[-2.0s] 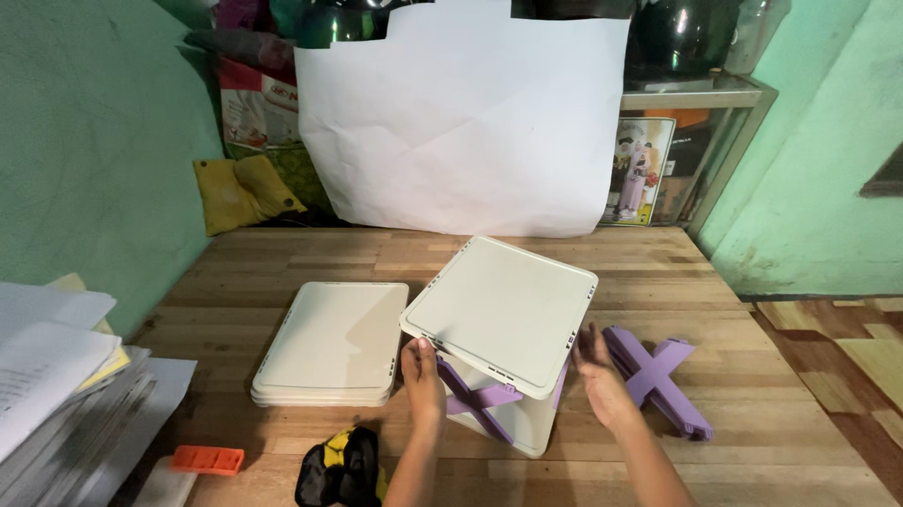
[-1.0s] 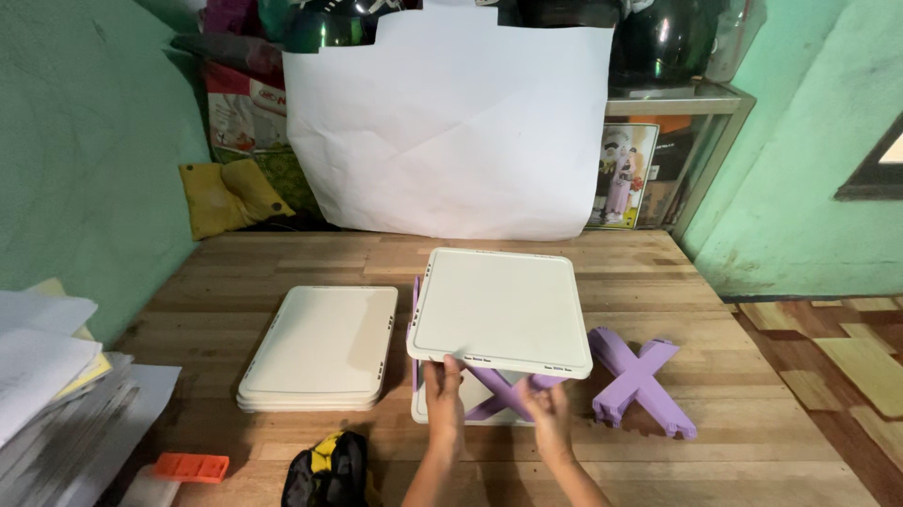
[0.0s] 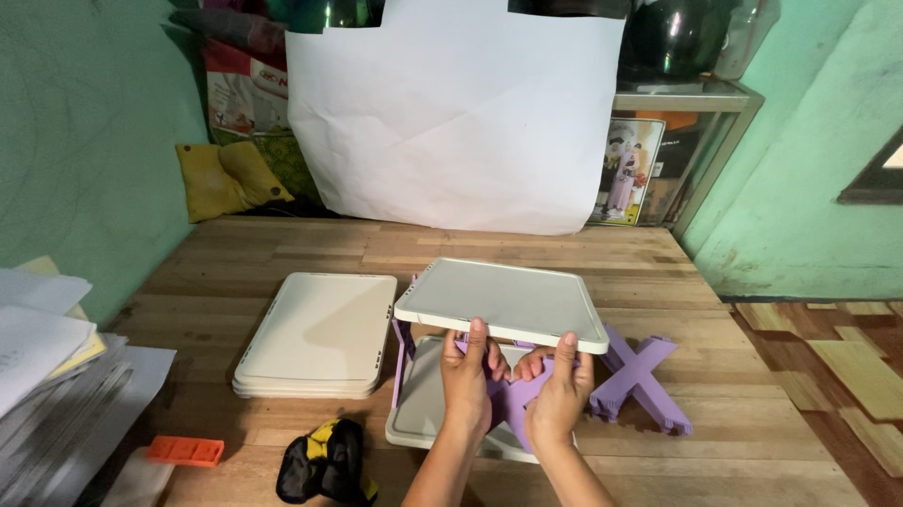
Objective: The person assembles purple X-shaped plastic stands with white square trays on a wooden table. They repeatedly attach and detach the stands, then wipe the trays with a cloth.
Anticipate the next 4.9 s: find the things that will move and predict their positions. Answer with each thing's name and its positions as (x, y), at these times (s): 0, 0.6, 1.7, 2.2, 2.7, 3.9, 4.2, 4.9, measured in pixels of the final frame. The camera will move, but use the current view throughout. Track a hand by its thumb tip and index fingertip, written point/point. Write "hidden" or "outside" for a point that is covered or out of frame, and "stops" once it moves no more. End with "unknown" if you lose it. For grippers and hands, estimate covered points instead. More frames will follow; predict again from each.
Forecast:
white square tray: (501, 301) (490, 306) (338, 287) (203, 313) (269, 316) (294, 336) stops
white square tray: (459, 394) (478, 375) (478, 375) (478, 375) (478, 375) (492, 370) (477, 363) (400, 355)
purple X-shaped stand: (402, 352) (406, 350) (406, 350) (406, 350) (406, 350) (421, 351) (418, 302) (398, 352)
purple X-shaped stand: hidden hidden (490, 281) (490, 281) (490, 281) (493, 282) (501, 275) (430, 233)
purple X-shaped stand: (511, 394) (507, 416) (541, 396) (541, 396) (541, 396) (543, 393) (533, 375) (516, 374)
left hand: (475, 319)/(483, 329) (457, 331)/(465, 331) (363, 385)/(368, 340) (286, 354)/(288, 351) (302, 363)/(304, 365) (416, 403)/(412, 404) (409, 374)/(395, 376) (326, 323)/(350, 322)
right hand: (572, 335)/(552, 349) (560, 384)/(554, 369) (454, 324)/(479, 302) (361, 378)/(380, 341) (408, 397)/(403, 391) (506, 429)/(496, 424) (492, 404)/(468, 388) (480, 407)/(463, 406)

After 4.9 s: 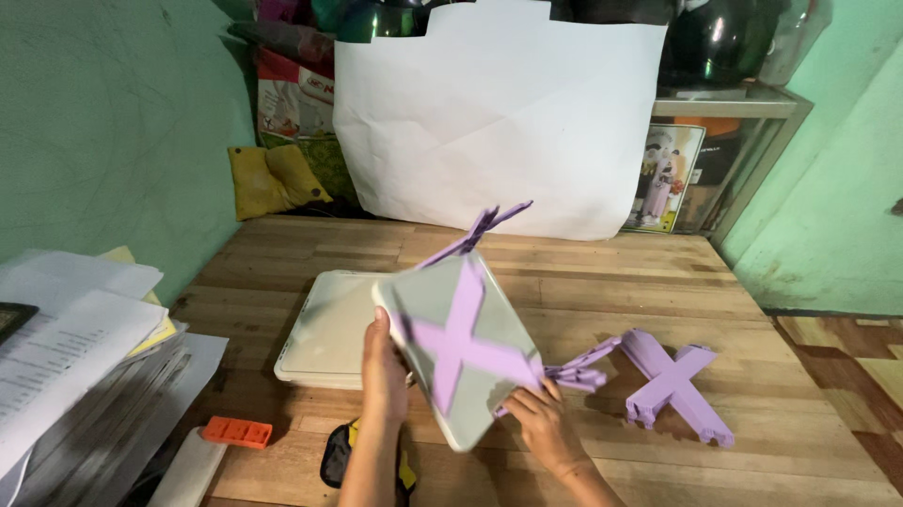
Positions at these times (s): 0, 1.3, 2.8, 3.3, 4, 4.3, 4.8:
white square tray: (459, 345) (473, 316) (509, 312) (514, 310) (521, 309) (517, 310) (533, 301)
purple X-shaped stand: (457, 342) (527, 343) (591, 359) (598, 363) (601, 350) (595, 342) (615, 333)
purple X-shaped stand: (477, 234) (522, 247) (553, 293) (558, 298) (580, 309) (582, 307) (557, 299)
purple X-shaped stand: (562, 373) (547, 362) (545, 414) (545, 420) (533, 424) (517, 417) (544, 424)
left hand: (381, 315)/(399, 317) (477, 354)/(454, 318) (511, 366)/(499, 333) (513, 366)/(502, 335) (502, 381)/(500, 337) (500, 375)/(496, 336) (494, 376)/(496, 340)
right hand: (522, 405)/(505, 403) (562, 366)/(552, 349) (511, 324)/(517, 335) (513, 320)/(519, 335) (510, 329)/(527, 318) (496, 355)/(522, 333) (494, 364)/(527, 323)

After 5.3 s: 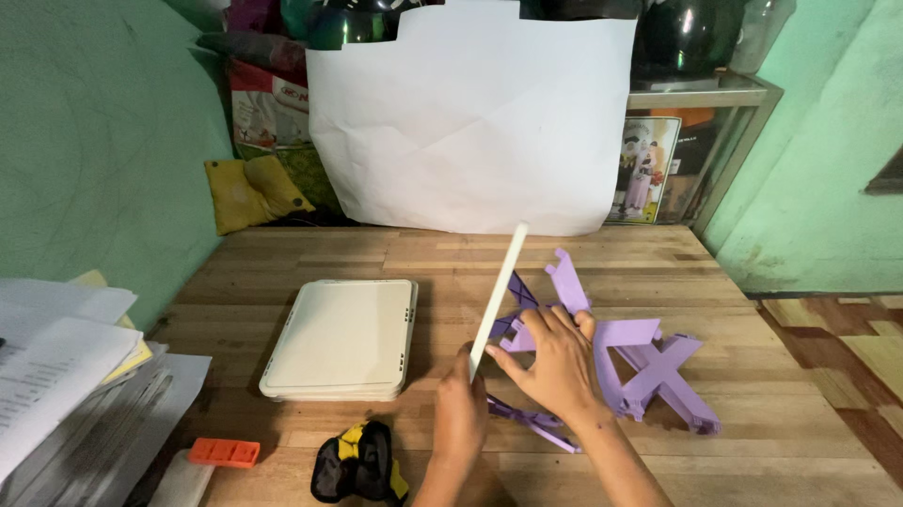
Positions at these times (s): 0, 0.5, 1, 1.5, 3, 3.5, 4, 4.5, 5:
white square tray: (497, 303) (478, 301) (477, 297) (479, 298) (479, 303) (491, 333) (490, 314) (528, 317) (531, 318)
purple X-shaped stand: (590, 334) (638, 309) (680, 337) (670, 357) stops
purple X-shaped stand: (519, 303) (528, 300) (530, 297) (534, 298) (539, 306) (508, 391) (535, 427) (573, 441) (581, 441)
purple X-shaped stand: (533, 420) (524, 400) (525, 394) (528, 394) (510, 397) (547, 384) (559, 364) (599, 391) (608, 390)
left hand: (476, 378)/(473, 345) (467, 365)/(458, 337) (464, 354)/(459, 346) (467, 353)/(457, 336) (468, 351)/(458, 340) (492, 348)/(485, 326) (491, 352)/(483, 335) (522, 386)/(515, 348) (536, 378)/(524, 340)
right hand: (490, 355)/(524, 330) (568, 358)/(578, 326) (649, 409)/(626, 374) (662, 403)/(666, 387) (519, 417)/(521, 381) (531, 386)/(524, 362) (515, 356)/(533, 300) (551, 305)/(537, 333) (541, 309)/(538, 332)

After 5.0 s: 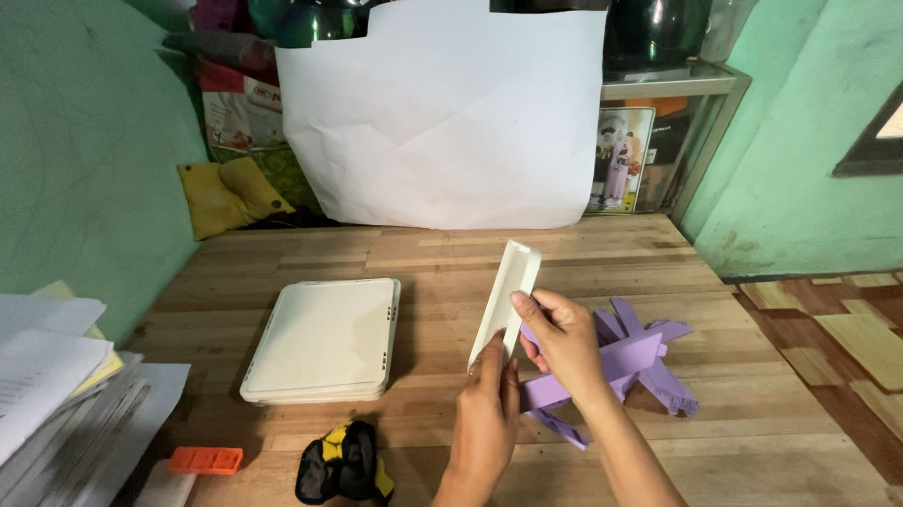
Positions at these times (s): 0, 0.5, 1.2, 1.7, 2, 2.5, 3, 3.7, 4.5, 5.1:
white square tray: (505, 307) (518, 303) (508, 308) (466, 331) (516, 320) (523, 302) (496, 301) (505, 307) (503, 311) (516, 328)
purple X-shaped stand: (556, 425) (503, 433) (534, 449) (545, 427) (556, 397) (576, 367) (557, 339) (561, 347) (567, 348) (578, 391)
purple X-shaped stand: (581, 375) (586, 357) (577, 319) (526, 275) (597, 305) (585, 299) (554, 270) (566, 292) (560, 299) (596, 326)
left hand: (511, 365)/(499, 329) (477, 372)/(482, 328) (487, 371)/(479, 347) (471, 341)/(456, 334) (523, 404)/(488, 321) (485, 385)/(492, 360) (481, 381)/(483, 335) (485, 390)/(491, 336) (496, 384)/(489, 343) (526, 395)/(507, 358)
right hand: (515, 297)/(513, 321) (576, 262)/(577, 266) (473, 352)/(508, 304) (468, 416)/(467, 396) (514, 336)/(516, 329) (486, 352)/(512, 341) (469, 387)/(482, 340) (472, 393)/(487, 353) (476, 378)/(505, 355) (539, 309)/(531, 333)

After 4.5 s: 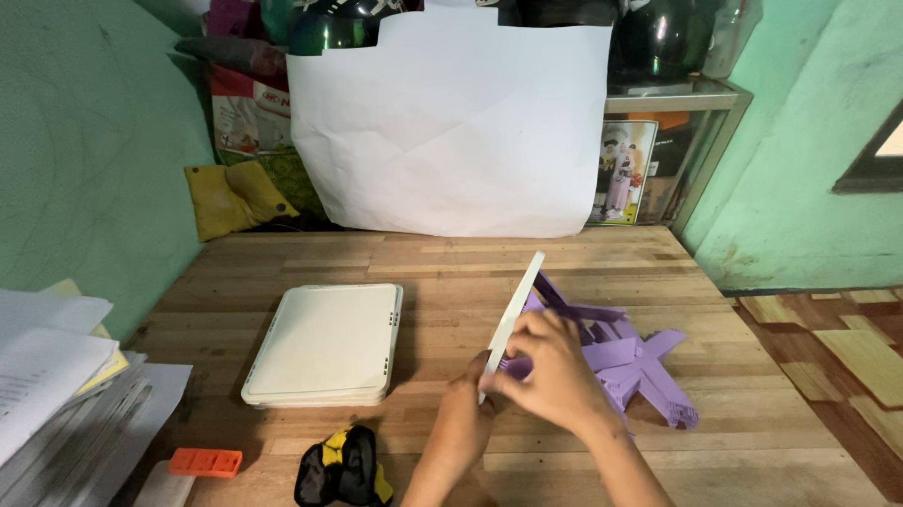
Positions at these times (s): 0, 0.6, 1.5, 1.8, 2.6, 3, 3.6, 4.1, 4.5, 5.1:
white square tray: (511, 321) (523, 339) (448, 335) (450, 338) (465, 348) (476, 322) (509, 335) (483, 336) (460, 323) (500, 313)
purple X-shaped stand: (576, 359) (586, 402) (657, 362) (679, 366) (667, 363) stops
purple X-shaped stand: (567, 310) (603, 338) (483, 249) (474, 252) (488, 260) (514, 230) (576, 281) (553, 319) (527, 355) (576, 395)
left hand: (502, 393)/(496, 352) (533, 405)/(514, 368) (436, 351)/(420, 329) (430, 351)/(413, 328) (438, 353)/(429, 339) (466, 369)/(451, 343) (499, 431)/(494, 422) (454, 353)/(457, 334) (465, 350)/(459, 356) (505, 373)/(498, 348)
right hand: (483, 387)/(512, 365) (545, 320)/(538, 344) (580, 359)/(579, 330) (606, 375)/(590, 358) (616, 403)/(590, 355) (545, 331)/(542, 305) (549, 293)/(533, 290) (511, 341)/(502, 339) (490, 417)/(491, 408) (501, 344)/(511, 359)

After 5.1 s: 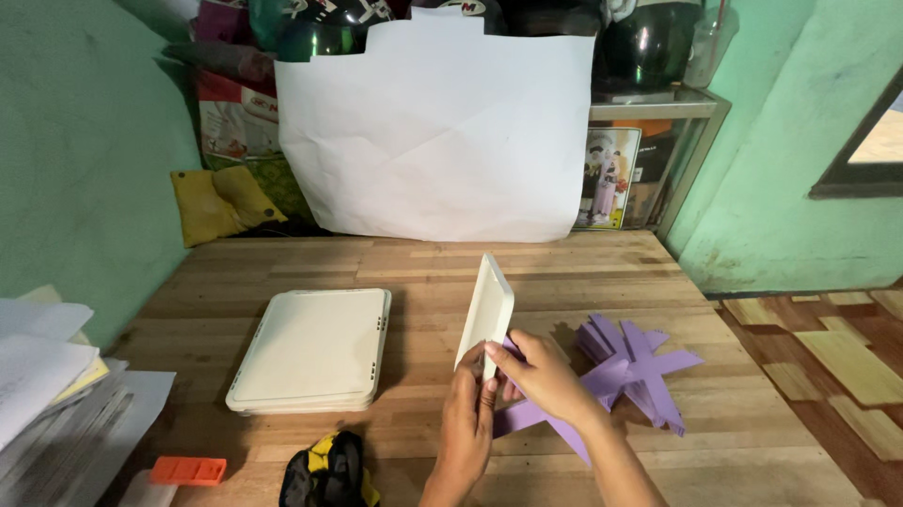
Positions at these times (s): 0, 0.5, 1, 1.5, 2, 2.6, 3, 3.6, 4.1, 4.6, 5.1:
white square tray: (487, 317) (488, 314) (492, 314) (519, 328) (493, 308) (502, 314) (506, 313) (507, 315) (508, 319) (461, 314) (466, 313)
purple X-shaped stand: (562, 399) (559, 389) (559, 397) (583, 386) (562, 347) (566, 357) (569, 357) (572, 353) (585, 353) (591, 357) (633, 312)
left hand: (491, 377)/(484, 352) (492, 376)/(486, 365) (489, 375)/(484, 356) (507, 415)/(497, 359) (478, 387)/(479, 350) (476, 392)/(477, 353) (479, 394)/(480, 356) (486, 399)/(486, 357) (491, 395)/(490, 361) (457, 373)/(451, 350) (451, 373)/(444, 342)
right hand: (488, 348)/(497, 363) (486, 345)/(481, 348) (482, 344)/(489, 355) (536, 306)/(536, 322) (474, 383)/(497, 355) (485, 391)/(490, 354) (484, 391)/(494, 357) (492, 396)/(498, 348) (498, 401)/(514, 358) (504, 377)/(532, 343) (604, 374)/(587, 345)

